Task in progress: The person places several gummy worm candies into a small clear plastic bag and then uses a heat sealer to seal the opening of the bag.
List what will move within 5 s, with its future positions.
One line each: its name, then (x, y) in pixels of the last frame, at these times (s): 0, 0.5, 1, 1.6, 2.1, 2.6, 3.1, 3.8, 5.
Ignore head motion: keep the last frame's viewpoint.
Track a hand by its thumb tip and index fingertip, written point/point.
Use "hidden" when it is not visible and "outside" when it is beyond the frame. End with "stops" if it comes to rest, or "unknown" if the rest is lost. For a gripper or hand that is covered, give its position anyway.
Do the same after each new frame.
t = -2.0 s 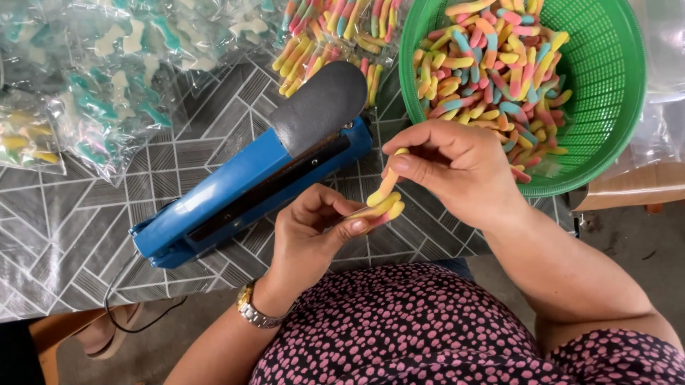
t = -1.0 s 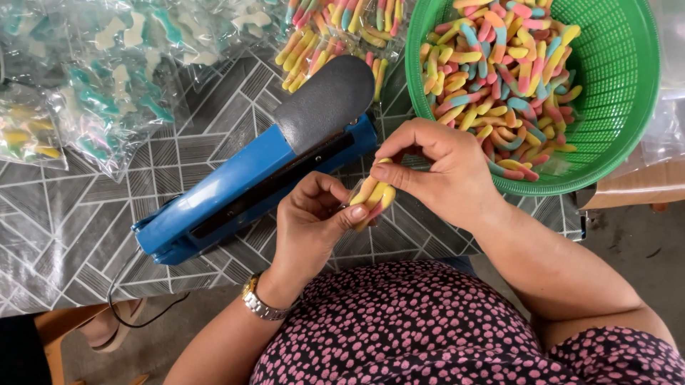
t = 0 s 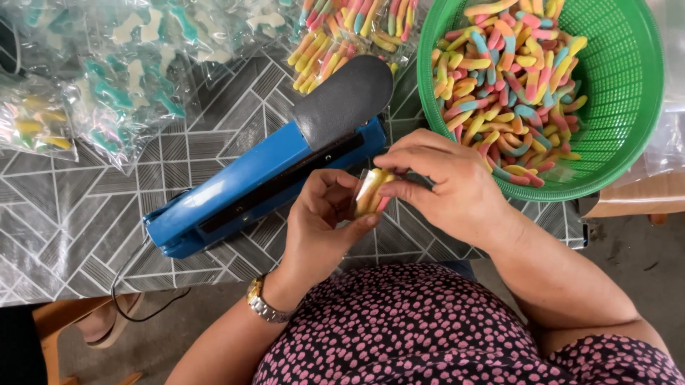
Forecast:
small clear plastic bag: (365, 198) (360, 205) (370, 208) (392, 219) (334, 221) (374, 202) (366, 212) (307, 201) (275, 211)
orange and yellow gummy worm: (366, 190) (360, 199) (367, 205) (372, 222) (366, 219) (360, 217) (359, 218) (299, 205) (264, 213)
left hand: (384, 215)/(357, 179) (377, 212)/(349, 166) (377, 233)/(377, 202) (368, 232)/(368, 204) (352, 236)/(349, 206) (375, 241)/(356, 192) (378, 228)/(373, 202) (323, 206)/(316, 206) (281, 215)/(298, 216)
right hand: (377, 193)/(379, 171) (370, 191)/(378, 192) (386, 191)/(395, 197) (397, 235)/(415, 241) (357, 248)/(363, 216) (378, 207)/(380, 199) (366, 200)/(377, 187) (320, 229)/(316, 201) (254, 71)/(305, 26)

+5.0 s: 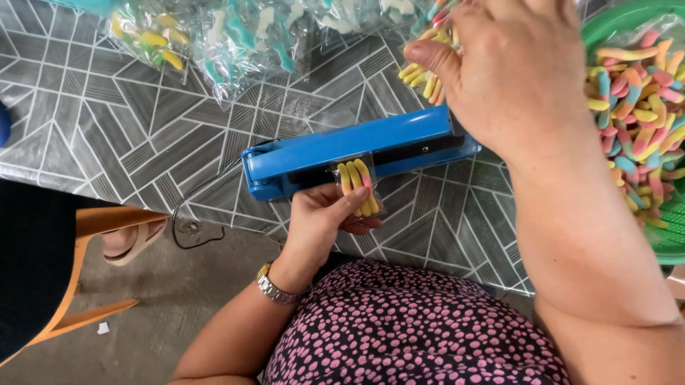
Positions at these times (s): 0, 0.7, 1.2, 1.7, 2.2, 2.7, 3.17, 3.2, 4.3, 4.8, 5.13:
left hand: (365, 190)/(375, 196) (357, 189)/(369, 196) (358, 190)/(369, 196) (359, 190)/(368, 192) (366, 199)/(377, 210) (371, 205)/(376, 215) (365, 192)/(377, 204) (365, 191)/(377, 204) (366, 193)/(376, 205) stops
right hand: (402, 47)/(457, 20) (415, 47)/(452, 26) (416, 67)/(442, 52) (415, 66)/(443, 57) (440, 78)/(416, 60) (416, 78)/(416, 64) (413, 78)/(415, 62) (413, 78)/(415, 62) (419, 72)/(418, 70) (423, 62)/(425, 49) (485, 26)/(484, 31)

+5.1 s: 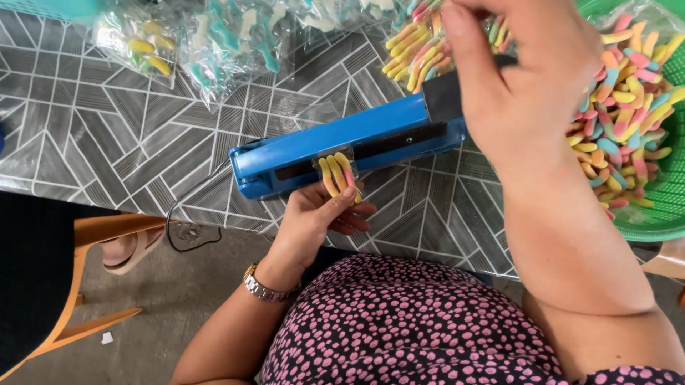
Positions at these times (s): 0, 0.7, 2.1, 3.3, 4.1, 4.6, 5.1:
left hand: (352, 189)/(362, 200) (356, 192)/(362, 194) (347, 184)/(350, 176) (335, 173)/(344, 171) (338, 181)/(346, 180) (341, 189)/(353, 180) (342, 192)/(354, 183)
right hand: (449, 8)/(449, 13) (378, 172)/(353, 149) (388, 164)/(375, 147) (371, 150)/(369, 141) (383, 148)/(379, 142) (421, 64)/(427, 25) (418, 30)/(427, 10)

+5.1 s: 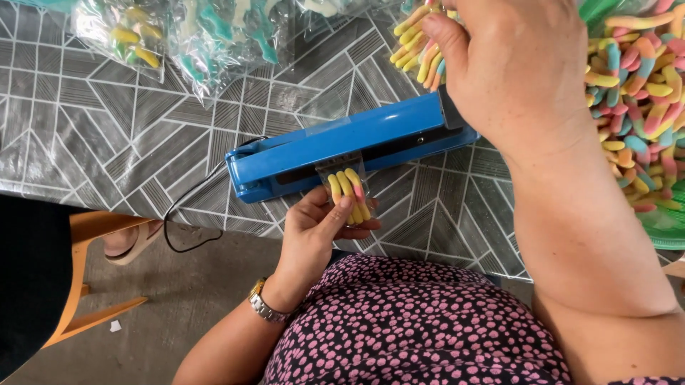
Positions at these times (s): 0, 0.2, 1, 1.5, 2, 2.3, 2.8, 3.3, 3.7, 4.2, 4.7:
right hand: (434, 21)/outside (432, 26)/(453, 19) (431, 31)/(444, 32) (432, 31)/(441, 34) (424, 46)/(434, 39) (427, 47)/(435, 40) (435, 54)/(432, 32) (438, 52)/(436, 46) (443, 58)/(434, 45) (438, 58)/(435, 42) (435, 55)/(435, 52)

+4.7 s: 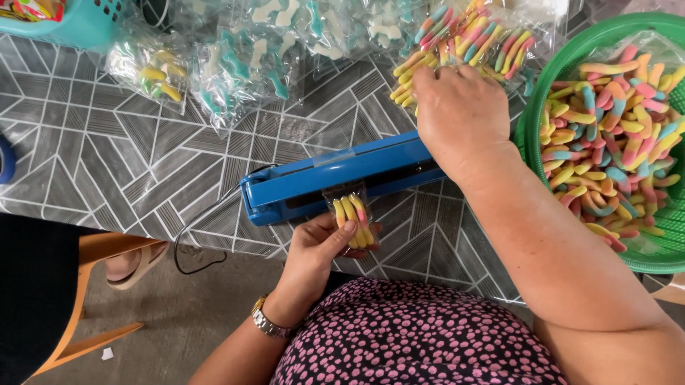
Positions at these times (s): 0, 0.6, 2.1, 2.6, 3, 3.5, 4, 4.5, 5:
small clear plastic bag: (351, 214) (351, 213) (351, 217) (343, 211) (345, 214) (349, 215) (348, 214) (387, 236) (412, 241)
orange and yellow gummy worm: (340, 215) (340, 214) (340, 217) (339, 215) (340, 215) (338, 216) (337, 214) (383, 256) (406, 254)
left hand: (354, 223)/(367, 218) (353, 223)/(368, 216) (347, 220)/(358, 211) (349, 225)/(356, 211) (352, 224)/(355, 209) (348, 210)/(350, 191) (348, 213)/(345, 183) (374, 223)/(377, 197) (401, 226)/(409, 223)
right hand: (429, 94)/(430, 91) (429, 94)/(428, 92) (395, 202)/(365, 175) (353, 220)/(338, 192) (357, 211)/(338, 192) (395, 205)/(392, 176) (396, 199)/(390, 178) (387, 248)/(391, 250) (414, 224)/(413, 219)

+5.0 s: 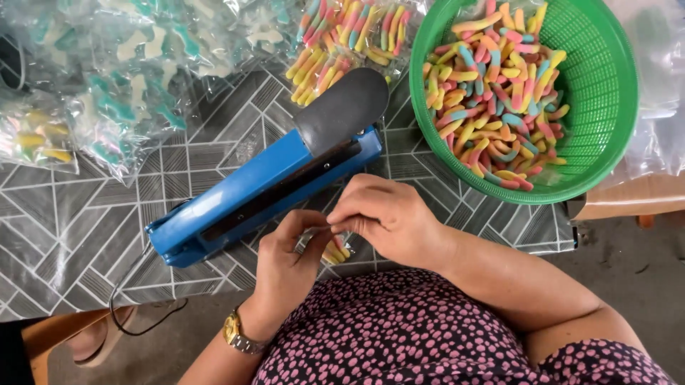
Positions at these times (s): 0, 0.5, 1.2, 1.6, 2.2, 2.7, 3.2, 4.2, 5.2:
small clear plastic bag: (334, 241) (321, 242) (341, 231) (337, 212) (350, 217) (349, 231) (349, 235) (342, 229) (340, 230)
orange and yellow gummy worm: (331, 255) (324, 270) hidden hidden (333, 254) (333, 256) (331, 256) (325, 255) (324, 254)
bunch of three colorful gummy worms: hidden hidden hidden (466, 126) (488, 114) (420, 166) (397, 212) (379, 199) (368, 188)
left hand: (325, 227)/(330, 222) (303, 212)/(310, 220) (326, 239)/(335, 238) (326, 212)/(338, 225) (342, 208)/(354, 199) (351, 223)/(365, 205) (348, 225)/(363, 210) (352, 223)/(347, 214) (350, 226)/(343, 200)
right hand: (327, 224)/(324, 220) (451, 134)/(448, 136) (488, 98)/(500, 86) (461, 109)/(460, 100) (505, 106)/(512, 83) (447, 159)/(448, 140) (430, 198)/(427, 200) (393, 201)/(366, 178) (378, 186)/(392, 155)

